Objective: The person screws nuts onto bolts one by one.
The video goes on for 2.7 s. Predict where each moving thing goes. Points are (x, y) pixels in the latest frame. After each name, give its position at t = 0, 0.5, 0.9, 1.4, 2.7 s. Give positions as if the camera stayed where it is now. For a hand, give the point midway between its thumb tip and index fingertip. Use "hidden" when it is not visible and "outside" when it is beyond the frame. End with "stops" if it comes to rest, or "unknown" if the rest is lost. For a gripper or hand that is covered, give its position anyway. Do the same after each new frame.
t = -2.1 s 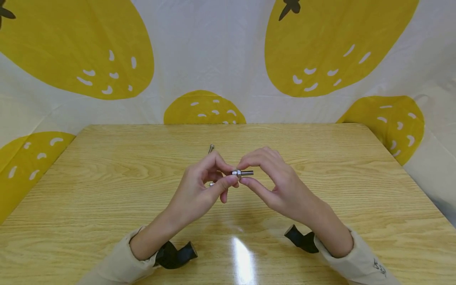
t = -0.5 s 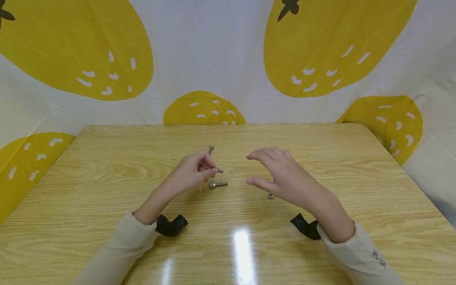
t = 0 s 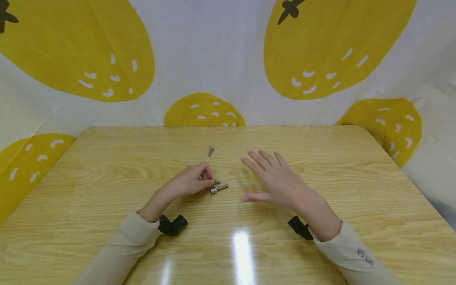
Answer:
silver bolt with nut: (219, 189) (225, 196) stops
left hand: (210, 182) (206, 175) (205, 151) (206, 154) unknown

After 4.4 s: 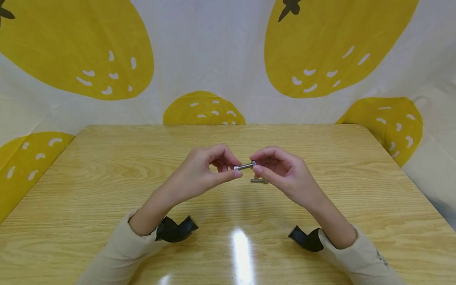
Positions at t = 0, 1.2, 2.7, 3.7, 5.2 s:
right hand: (254, 166) (254, 167) (254, 174) (253, 172) (256, 175)

